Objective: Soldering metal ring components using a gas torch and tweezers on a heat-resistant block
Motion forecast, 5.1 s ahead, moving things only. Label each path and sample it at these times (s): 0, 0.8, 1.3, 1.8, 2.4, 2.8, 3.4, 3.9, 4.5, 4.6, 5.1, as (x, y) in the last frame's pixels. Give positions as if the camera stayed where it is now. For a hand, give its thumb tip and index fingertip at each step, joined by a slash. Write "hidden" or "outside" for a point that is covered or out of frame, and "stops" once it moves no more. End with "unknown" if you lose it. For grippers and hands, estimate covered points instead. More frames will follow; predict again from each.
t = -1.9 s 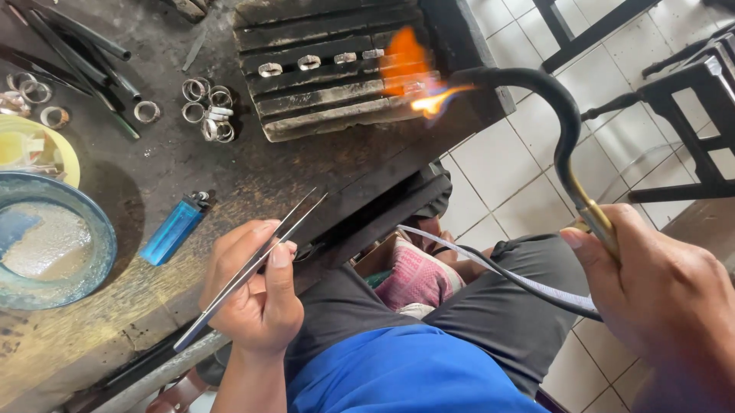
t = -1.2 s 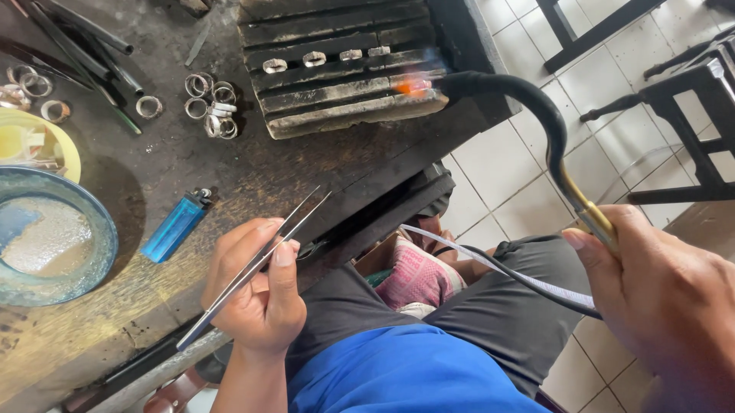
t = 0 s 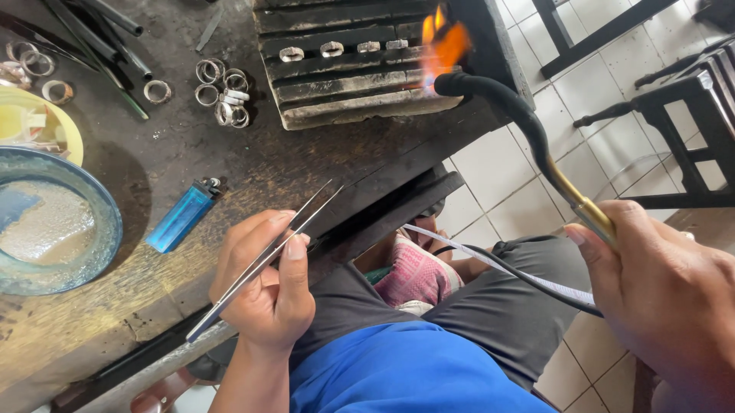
gas torch with curved black neck and brass handle: (539, 145) (538, 147) (539, 151) (525, 158) (510, 160) (653, 120) (566, 131) (564, 138) (580, 145) (571, 147) (578, 147)
long metal tweezers: (263, 260) (261, 261) (258, 264) (256, 266) (253, 267) (256, 267) (265, 254) (278, 252) stops
left hand: (291, 238)/(284, 222) (293, 238)/(283, 221) (286, 241)/(280, 225) (283, 244)/(276, 225) (281, 246)/(273, 227) (283, 244)/(276, 225) (292, 233)/(280, 216) (303, 228)/(289, 212) stops
right hand: (578, 231)/(593, 222) (585, 226)/(603, 225) (590, 236)/(604, 226) (583, 233)/(598, 226) (575, 236)/(595, 231) (607, 229)/(617, 231) (555, 222)/(558, 233) (549, 226)/(550, 232) (558, 229)/(559, 234) stops

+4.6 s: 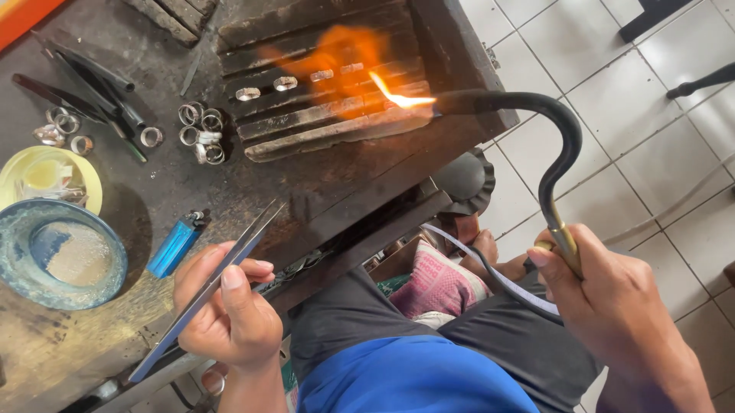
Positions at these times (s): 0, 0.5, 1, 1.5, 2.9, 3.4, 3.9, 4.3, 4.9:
gas torch with curved black neck and brass handle: (567, 156) (577, 155) (596, 152) (576, 153) (563, 148) (562, 143) (539, 144) (587, 131) (603, 132)
long metal tweezers: (206, 290) (206, 289) (210, 289) (215, 285) stops
left hand: (229, 270)/(221, 253) (230, 270)/(220, 251) (232, 269)/(223, 253) (236, 267)/(226, 251) (240, 264)/(230, 248) (242, 262)/(233, 248) (242, 263)/(233, 250) (237, 268)/(227, 252) (236, 273)/(224, 257)
right hand: (542, 258)/(548, 261) (547, 254)/(555, 261) (556, 256)/(561, 257) (548, 251)/(553, 253) (534, 243)/(546, 249) (536, 240)/(543, 247) (520, 240)/(522, 247) (542, 234)/(544, 238) (533, 234)/(538, 231)

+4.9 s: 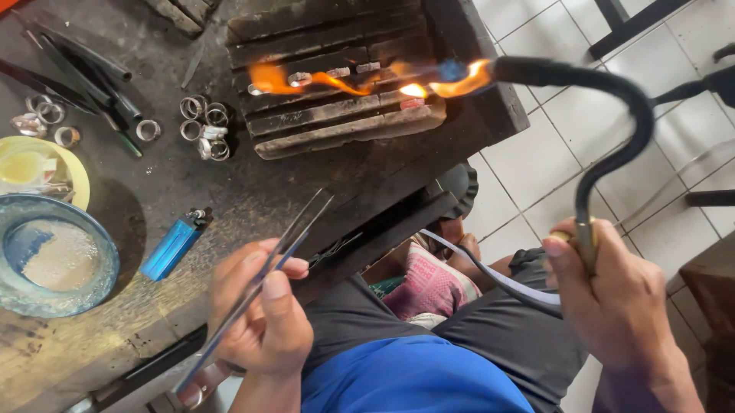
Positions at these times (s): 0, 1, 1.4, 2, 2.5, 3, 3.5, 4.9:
gas torch with curved black neck and brass handle: (632, 147) (592, 170) (612, 170) (660, 155) (637, 159) (639, 154) (631, 154) (595, 195)
long metal tweezers: (255, 289) (369, 219) (373, 216) (372, 216) (368, 219) (373, 214) (355, 226) (270, 294)
left hand: (273, 277)/(260, 259) (380, 214)/(369, 192) (385, 210)/(371, 189) (382, 210)/(369, 189) (380, 211)/(364, 190) (383, 210)/(369, 188) (368, 224)/(351, 198) (281, 297)/(258, 285)
right hand: (559, 243)/(561, 240) (543, 265)/(546, 263) (544, 264)/(549, 259) (556, 253)/(558, 254) (546, 259)/(548, 260) (545, 256)/(549, 260) (557, 259)/(559, 251) (534, 285)/(544, 283)

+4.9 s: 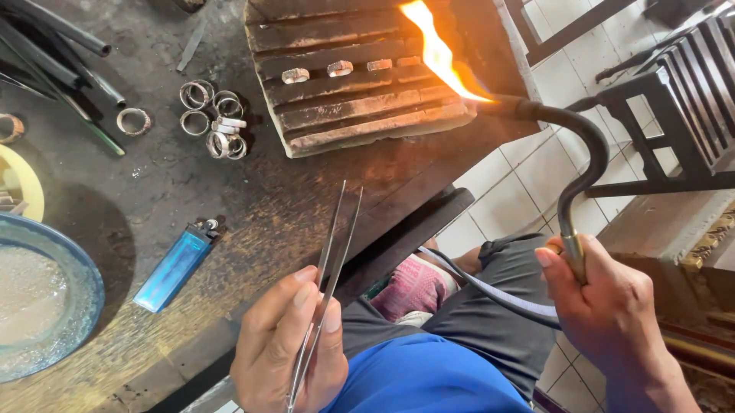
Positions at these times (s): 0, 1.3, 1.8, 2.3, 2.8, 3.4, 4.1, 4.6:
gas torch with curved black neck and brass handle: (594, 172) (610, 177) (655, 168) (646, 153) (639, 147) (622, 156) stops
long metal tweezers: (322, 298) (327, 288) (407, 229) (441, 185) (433, 174) (414, 183) (418, 180) (428, 180)
silver ring: (455, 96) (455, 96) (455, 96) (462, 89) (461, 78) (467, 75) stops
left hand: (331, 301)/(311, 290) (334, 304)/(310, 291) (419, 227)/(406, 203) (448, 178)/(442, 155) (442, 170)/(433, 145) (424, 182)/(411, 155) (429, 180)/(416, 152) (438, 176)/(430, 150)
right hand: (548, 257)/(552, 255) (551, 256)/(553, 258) (563, 249)/(562, 249) (565, 236)/(563, 230) (564, 227)/(562, 223) (559, 228)/(556, 230) stops

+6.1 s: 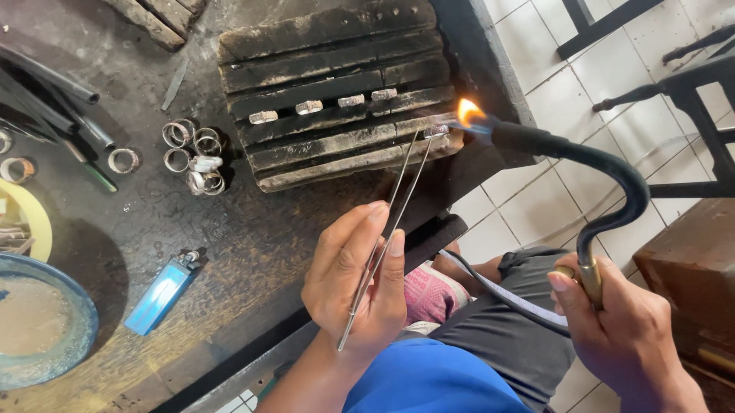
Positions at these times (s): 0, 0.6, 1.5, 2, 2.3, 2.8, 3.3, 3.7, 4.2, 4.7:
gas torch with curved black neck and brass handle: (630, 211) (639, 218) (627, 207) (632, 204) (624, 207) (612, 204) (607, 195) (595, 197) (584, 194) (580, 190)
long metal tweezers: (382, 241) (385, 242) (395, 237) (391, 232) (393, 231) (395, 238) (403, 238) stops
left hand: (395, 238)/(380, 210) (398, 237)/(383, 215) (407, 230)/(393, 211) (405, 227)/(389, 206) (406, 227)/(393, 204) (407, 231)/(393, 215) (413, 234)/(400, 219) (414, 231)/(407, 218) stops
right hand: (563, 280)/(564, 276) (573, 284)/(578, 274) (572, 285)/(575, 279) (573, 281)/(577, 273) (568, 281)/(572, 274) (569, 282)/(569, 270) (562, 276)/(573, 255) (559, 272)/(563, 263) (552, 269)/(557, 263) (547, 265)/(554, 264)

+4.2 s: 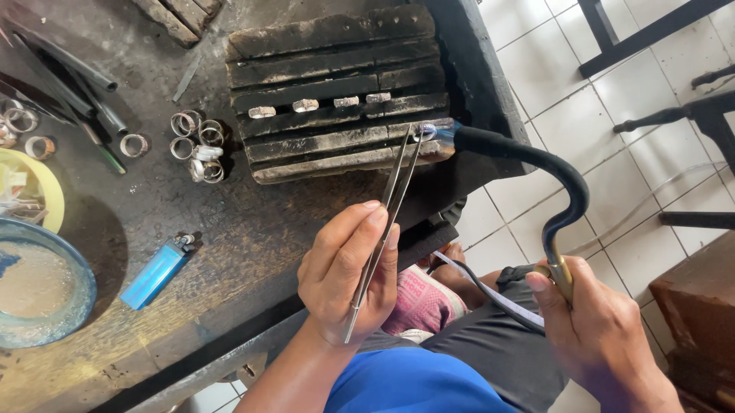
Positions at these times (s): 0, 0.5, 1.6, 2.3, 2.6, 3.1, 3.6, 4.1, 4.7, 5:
gas torch with curved black neck and brass handle: (577, 209) (573, 205) (588, 213) (577, 209) (573, 205) (571, 209) (602, 223) (595, 210) (587, 202) (594, 194)
long metal tweezers: (382, 234) (383, 233) (384, 233) (383, 233) (383, 232) (384, 232) (374, 232) (326, 256) (314, 261) (337, 245)
left hand: (393, 228)/(381, 215) (394, 229)/(384, 214) (395, 227)/(384, 214) (396, 227)/(384, 214) (394, 228)/(383, 214) (396, 227)/(387, 213) (385, 233)/(372, 217) (340, 253)/(321, 238) (328, 257)/(311, 242) (354, 242)/(337, 225)
right hand: (539, 283)/(545, 277) (534, 278)/(544, 278) (540, 285)/(548, 275) (535, 284)/(539, 279) (532, 279)/(536, 278) (530, 282)/(536, 275) (548, 294)/(555, 289) (553, 293)/(566, 289) (565, 303)/(594, 306) (559, 298)/(573, 298)

